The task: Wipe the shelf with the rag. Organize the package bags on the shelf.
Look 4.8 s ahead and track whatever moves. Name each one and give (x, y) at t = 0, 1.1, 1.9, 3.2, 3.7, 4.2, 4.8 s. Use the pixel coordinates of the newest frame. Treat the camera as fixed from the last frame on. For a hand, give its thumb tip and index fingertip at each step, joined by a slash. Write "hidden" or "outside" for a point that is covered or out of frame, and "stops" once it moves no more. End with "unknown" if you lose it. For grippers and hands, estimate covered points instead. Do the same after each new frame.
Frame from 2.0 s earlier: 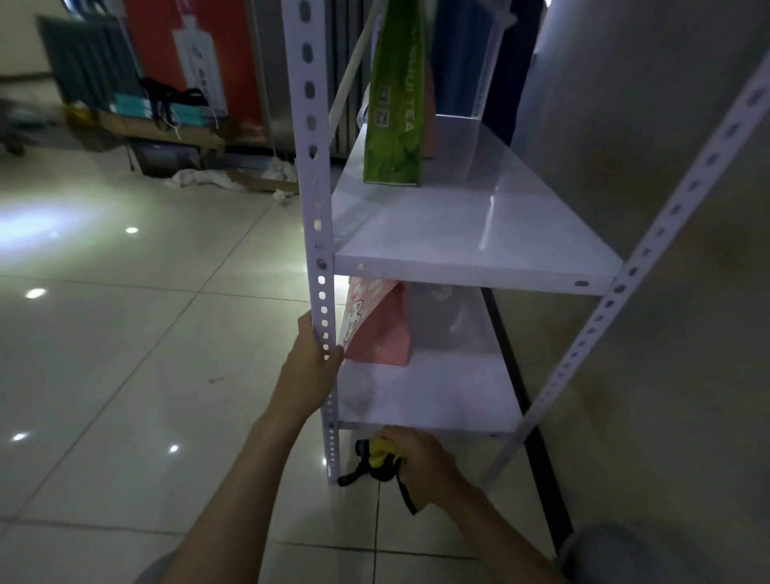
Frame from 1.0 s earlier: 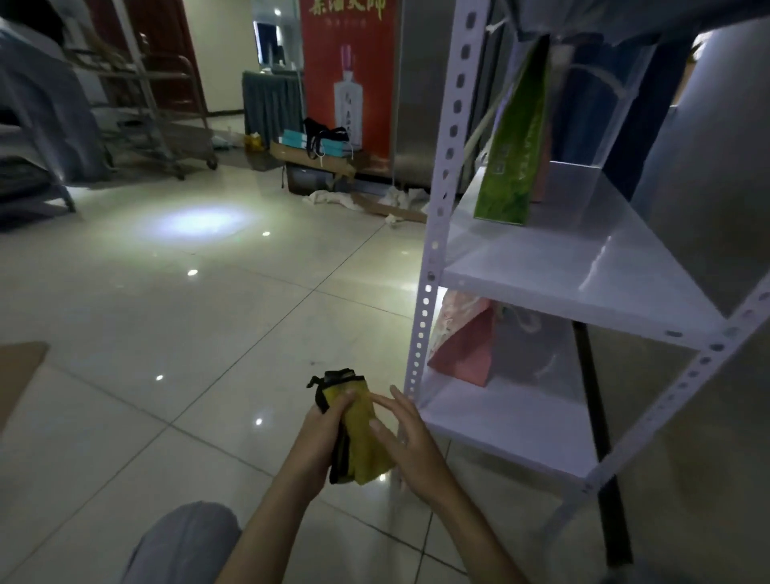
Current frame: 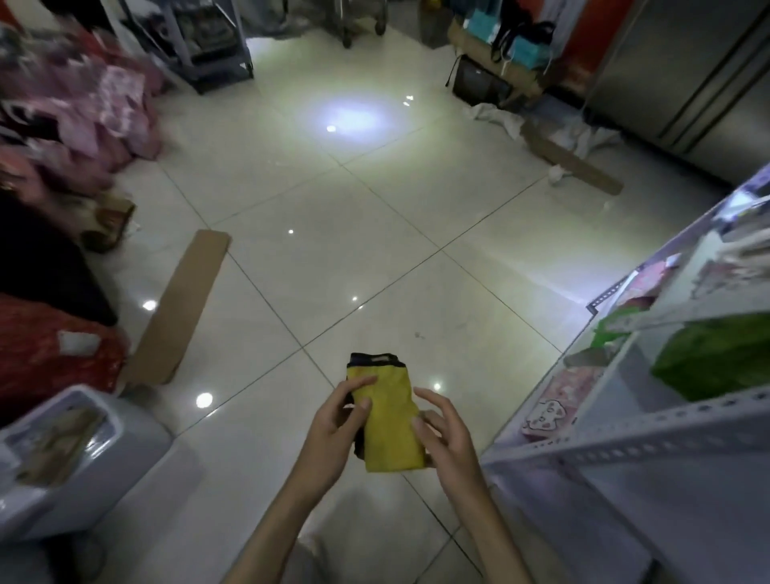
yellow rag with black trim: (387, 415) outside outside outside outside stops

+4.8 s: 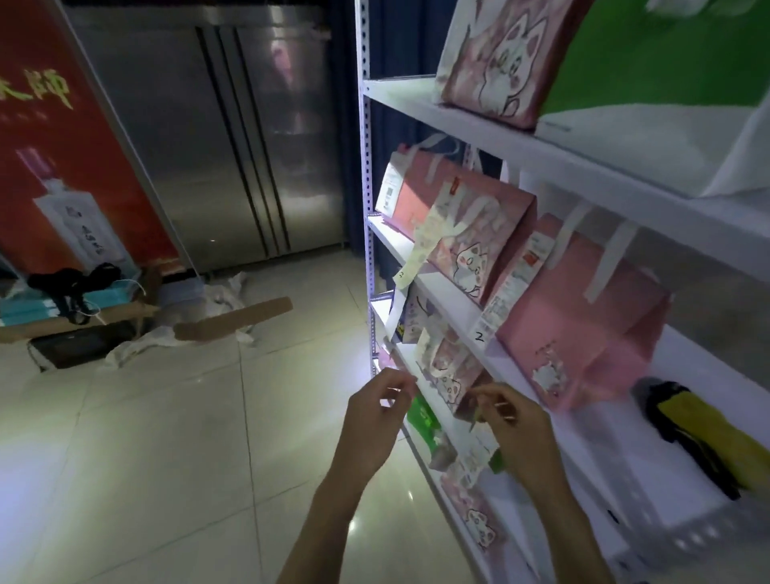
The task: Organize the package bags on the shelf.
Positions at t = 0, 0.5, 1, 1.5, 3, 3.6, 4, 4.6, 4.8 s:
pink cat-print bag marked 3: (479, 238) (479, 238) (479, 238) (479, 238) (477, 238) (489, 244) (471, 252) (431, 264) (421, 268)
left hand: (408, 389)/(418, 388) (402, 319)/(409, 317) (411, 337)/(419, 339) (299, 371)/(298, 373) (409, 219)/(416, 214) (435, 212)/(439, 210) (414, 211)/(419, 208) (376, 213)/(375, 204) (366, 211)/(367, 204)
right hand: (484, 401)/(473, 397) (447, 384)/(435, 376) (415, 414)/(406, 401) (298, 441)/(294, 427) (440, 251)/(454, 240) (471, 246)/(491, 237) (459, 254)/(476, 239) (410, 265)/(420, 255) (399, 264)/(402, 250)

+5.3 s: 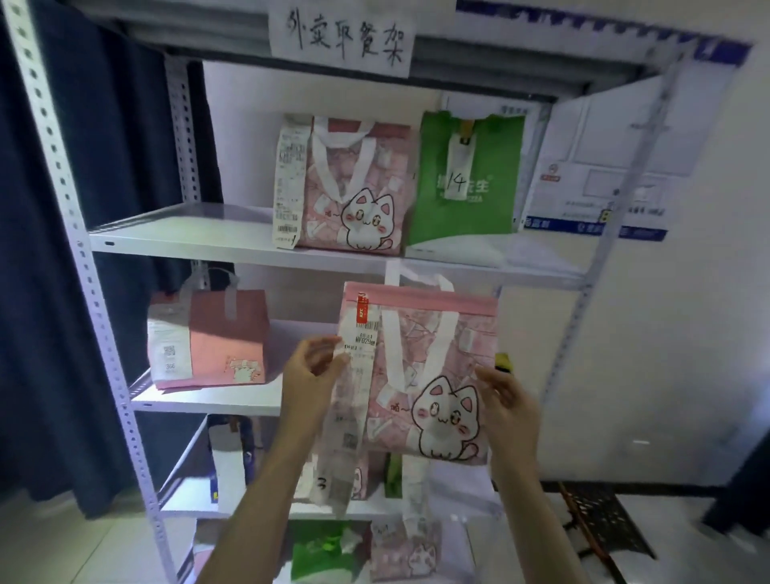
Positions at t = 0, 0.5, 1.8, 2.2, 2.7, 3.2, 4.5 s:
pink cat-print bag marked 3: (415, 373) (552, 322) (616, 318) (751, 428) (666, 412) (510, 291) (489, 203)
green and white bag marked 14: (464, 189) (464, 189) (505, 181) (552, 252) (433, 367) (342, 369) (360, 371)
left hand: (346, 357)/(339, 342) (435, 248)/(435, 249) (472, 207)/(472, 195) (509, 272)/(514, 255) (396, 379)/(400, 360) (295, 375)/(305, 360) (307, 369)/(316, 356)
right hand: (477, 380)/(476, 371) (609, 331)/(614, 319) (682, 324)/(686, 311) outside (750, 414)/(755, 396) (582, 292)/(582, 278) (535, 208)/(531, 198)

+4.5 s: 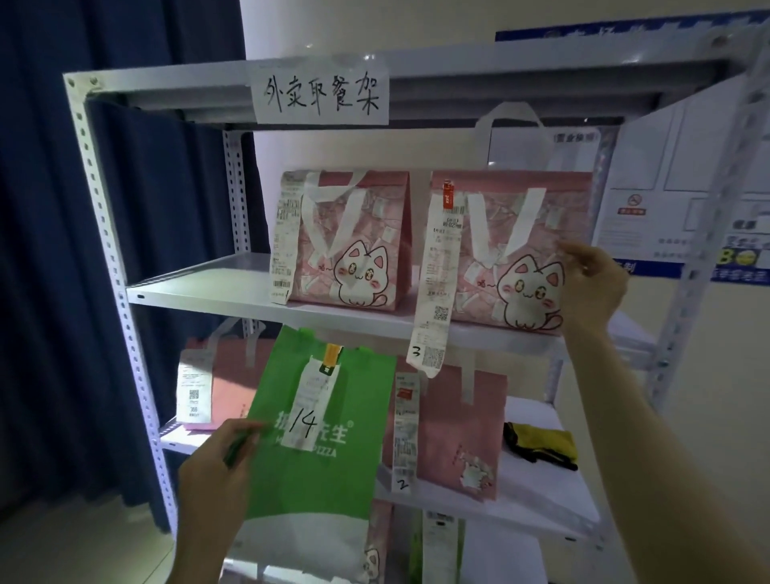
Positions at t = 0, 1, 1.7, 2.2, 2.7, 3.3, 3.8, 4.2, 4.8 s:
green and white bag marked 14: (315, 455) (218, 497) (276, 456) (322, 412) (331, 404) stops
pink cat-print bag marked 1: (342, 241) (342, 241) (342, 241) (342, 241) (342, 241) (342, 241) (346, 240) (328, 238) (229, 236)
left hand: (257, 446)/(266, 432) (173, 490)/(174, 486) (225, 460)/(236, 457) (285, 432)/(297, 409) (295, 419)/(305, 400) (267, 378)/(274, 372) (273, 272)/(260, 244) (256, 267)/(248, 242) (155, 272)/(138, 239)
right hand: (568, 258)/(561, 246) (368, 475)/(363, 471) (324, 485)/(318, 466) (356, 443)/(356, 429) (360, 428)/(361, 419) (352, 410)/(359, 388) (368, 291)/(384, 266) (343, 286)/(346, 269) (228, 281)/(230, 266)

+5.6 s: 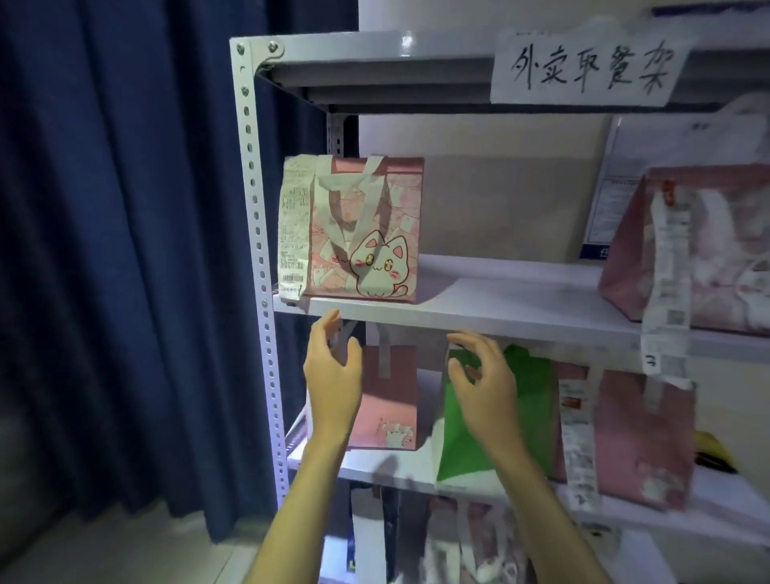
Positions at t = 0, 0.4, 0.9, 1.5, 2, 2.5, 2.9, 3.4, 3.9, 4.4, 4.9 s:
plain pink bag marked 2: (626, 436) (626, 436) (626, 436) (644, 442) (717, 546) (640, 578) (580, 367) (550, 246) (525, 241) stops
left hand: (351, 340)/(340, 311) (497, 418)/(495, 388) (625, 436)/(597, 411) (604, 461)/(576, 433) (636, 545)/(615, 510) (533, 568)/(509, 549) (471, 394)/(476, 367) (472, 256)/(485, 235) (461, 253)/(469, 238) (438, 308)/(443, 285) (340, 428)/(338, 396)
right hand: (452, 360)/(447, 337) (608, 472)/(602, 447) (714, 496)/(710, 478) (706, 495)/(704, 472) outside outside (707, 440)/(696, 388) (629, 287)/(625, 252) (581, 283)/(570, 259) (581, 335)/(575, 311) (431, 448)/(425, 418)

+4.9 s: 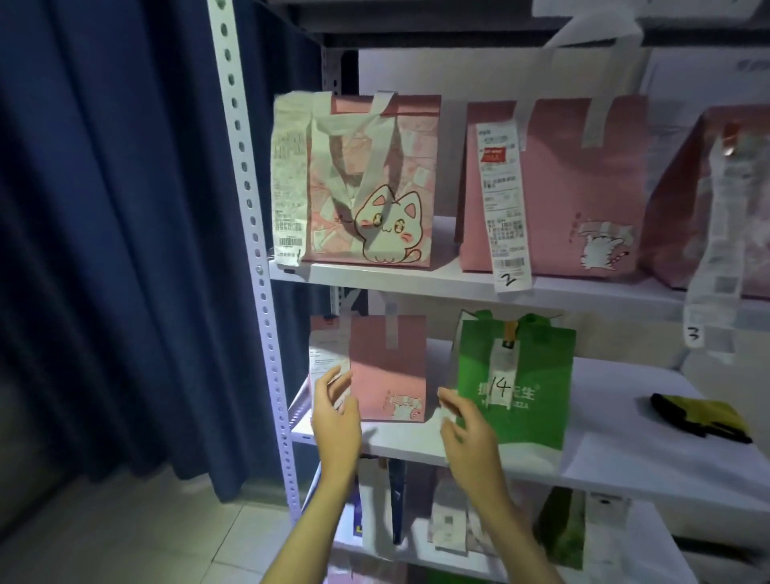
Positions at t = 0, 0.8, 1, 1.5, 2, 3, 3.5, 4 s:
small pink bag with receipt: (369, 367) (367, 370) (361, 383) (348, 447) outside outside outside outside
left hand: (346, 402)/(342, 369) (320, 381)/(307, 350) (307, 386)/(300, 360) (274, 434)/(274, 427) outside outside (612, 526)/(593, 512) (610, 525)/(606, 520)
right hand: (443, 422)/(437, 391) (403, 405)/(426, 375) (409, 416)/(423, 386) (414, 448)/(413, 448) outside outside outside outside

